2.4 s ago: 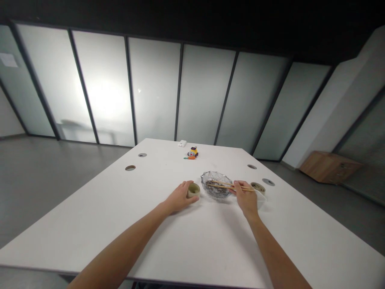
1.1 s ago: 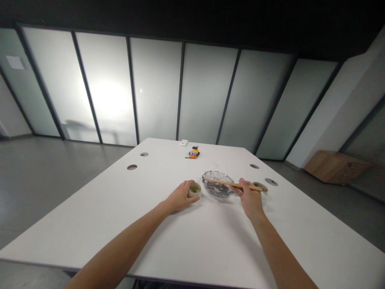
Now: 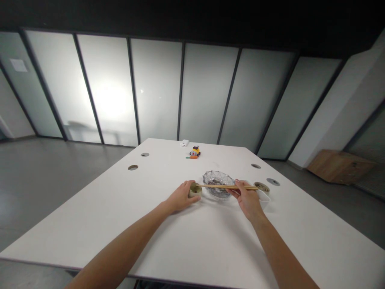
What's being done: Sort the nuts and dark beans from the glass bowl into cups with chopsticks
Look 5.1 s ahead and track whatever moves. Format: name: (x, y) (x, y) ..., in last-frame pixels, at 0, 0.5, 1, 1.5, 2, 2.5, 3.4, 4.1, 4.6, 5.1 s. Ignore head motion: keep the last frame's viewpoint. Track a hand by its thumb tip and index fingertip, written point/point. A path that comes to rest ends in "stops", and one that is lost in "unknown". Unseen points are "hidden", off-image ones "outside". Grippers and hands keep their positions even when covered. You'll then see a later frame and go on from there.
wooden chopsticks: (229, 187) (236, 185) (231, 186) (230, 187) (230, 187) (230, 187) (226, 191) (230, 188) (234, 187) (233, 187)
right hand: (235, 180)/(237, 186) (242, 177)/(241, 184) (232, 182)/(230, 186) (233, 181)/(231, 187) (234, 180)/(232, 187) (231, 181)/(230, 186) (224, 186)/(224, 191) (228, 183)/(228, 188) (234, 182)/(233, 186) (233, 181)/(232, 187)

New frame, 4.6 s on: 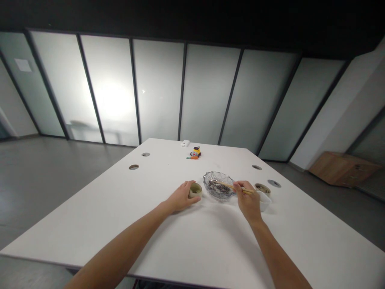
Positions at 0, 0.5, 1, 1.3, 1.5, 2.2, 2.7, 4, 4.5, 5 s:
right hand: (235, 182)/(233, 187) (234, 182)/(233, 188) (233, 182)/(232, 187) (233, 182)/(232, 188) (233, 183)/(231, 188) (231, 184)/(228, 188) (232, 183)/(229, 188) (225, 187)/(227, 196) (227, 185)/(226, 192) (236, 182)/(232, 187)

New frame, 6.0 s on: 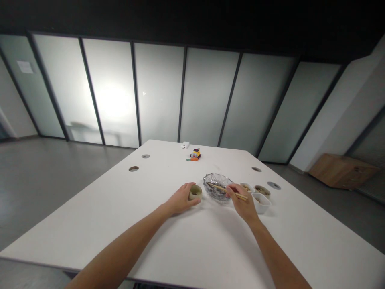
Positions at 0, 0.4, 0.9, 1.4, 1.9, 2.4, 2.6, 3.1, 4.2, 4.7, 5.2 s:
right hand: (227, 186)/(226, 190) (226, 188)/(225, 192) (223, 189)/(223, 194) (224, 190)/(223, 195) (222, 193)/(221, 197) (221, 193)/(220, 197) (221, 193)/(220, 197) stops

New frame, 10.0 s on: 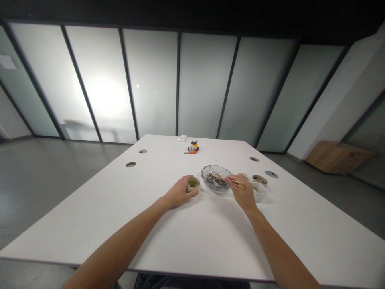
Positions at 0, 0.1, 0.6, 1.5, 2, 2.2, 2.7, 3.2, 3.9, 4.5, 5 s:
wooden chopsticks: (229, 181) (229, 180) (230, 179) (231, 179) (235, 176) (236, 178) (234, 180) (233, 180) (232, 180) (236, 174) (230, 177)
right hand: (225, 178)/(225, 180) (225, 178)/(225, 180) (227, 177)/(227, 177) (229, 178)/(228, 179) (236, 174)/(234, 177) (238, 174)/(234, 177) (231, 177)/(231, 179) (230, 177)/(229, 179) (230, 177)/(228, 179) (245, 171)/(243, 174) (241, 172)/(238, 176)

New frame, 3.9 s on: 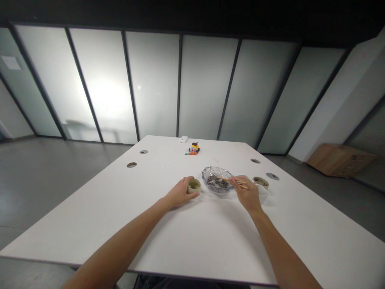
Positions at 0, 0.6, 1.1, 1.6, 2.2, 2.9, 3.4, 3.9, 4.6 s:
right hand: (231, 179)/(229, 181) (246, 173)/(244, 175) (242, 174)/(239, 177) (239, 175)/(236, 176) (230, 179)/(229, 181) (240, 174)/(236, 177) (234, 176)/(232, 178) (230, 178)/(228, 181) (242, 172)/(239, 177)

